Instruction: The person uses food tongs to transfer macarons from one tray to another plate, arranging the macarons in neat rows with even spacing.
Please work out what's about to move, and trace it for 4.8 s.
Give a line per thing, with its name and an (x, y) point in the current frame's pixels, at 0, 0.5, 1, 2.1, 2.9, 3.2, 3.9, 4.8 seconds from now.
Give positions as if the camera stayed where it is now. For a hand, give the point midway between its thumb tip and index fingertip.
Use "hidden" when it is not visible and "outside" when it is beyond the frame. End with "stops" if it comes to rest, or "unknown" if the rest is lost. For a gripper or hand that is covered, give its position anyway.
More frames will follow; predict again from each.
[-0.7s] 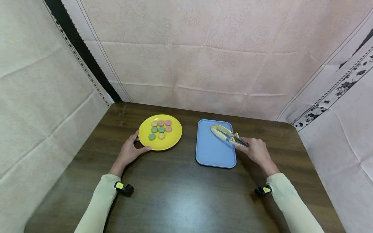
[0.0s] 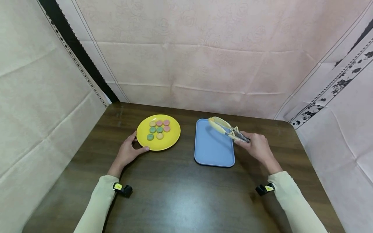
cream-yellow food tongs: (229, 131) (220, 126) (204, 127) (188, 137) (187, 138) (202, 133) (252, 134) (258, 143)
pale orange macaron: (212, 120) (199, 115) (184, 118) (169, 132) (167, 136) stops
right hand: (236, 136) (227, 131) (211, 132) (194, 141) (195, 141) (208, 138) (256, 141) (262, 149)

